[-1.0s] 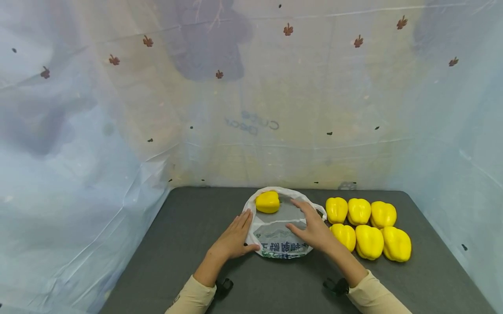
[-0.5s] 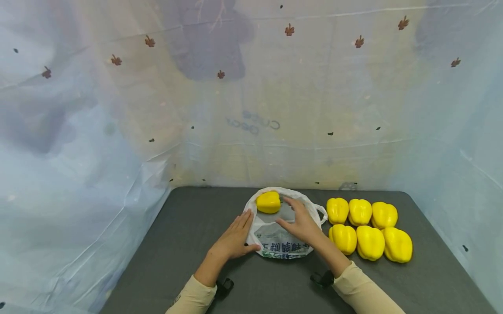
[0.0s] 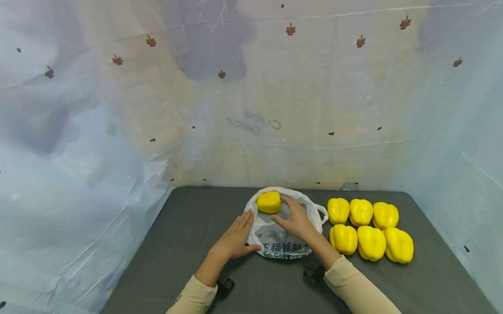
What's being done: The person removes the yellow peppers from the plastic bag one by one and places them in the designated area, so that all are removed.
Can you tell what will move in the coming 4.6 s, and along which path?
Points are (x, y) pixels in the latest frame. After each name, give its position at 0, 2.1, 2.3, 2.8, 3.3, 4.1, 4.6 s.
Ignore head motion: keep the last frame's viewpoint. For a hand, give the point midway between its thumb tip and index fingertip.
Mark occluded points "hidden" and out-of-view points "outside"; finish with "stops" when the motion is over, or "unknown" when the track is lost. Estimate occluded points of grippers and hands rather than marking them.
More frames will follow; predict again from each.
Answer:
right hand: (273, 208) (271, 202) (271, 202) (268, 202) (265, 202) (266, 203) (269, 203)

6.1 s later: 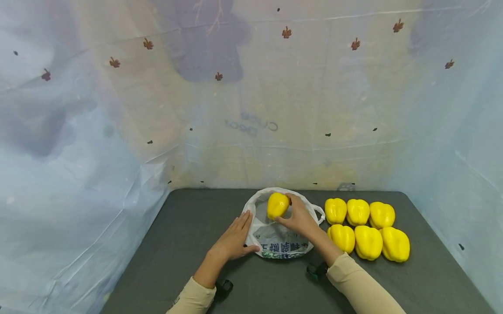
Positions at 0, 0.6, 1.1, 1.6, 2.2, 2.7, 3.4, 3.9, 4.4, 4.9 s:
yellow bell pepper: (277, 206) (282, 207) (286, 210) (293, 214) (302, 221) (308, 229) (314, 240) (320, 251) (328, 260) (337, 269)
right hand: (278, 207) (283, 209) (288, 211) (295, 215) (304, 223) (310, 230) (316, 241) (321, 252) (330, 261) (338, 269)

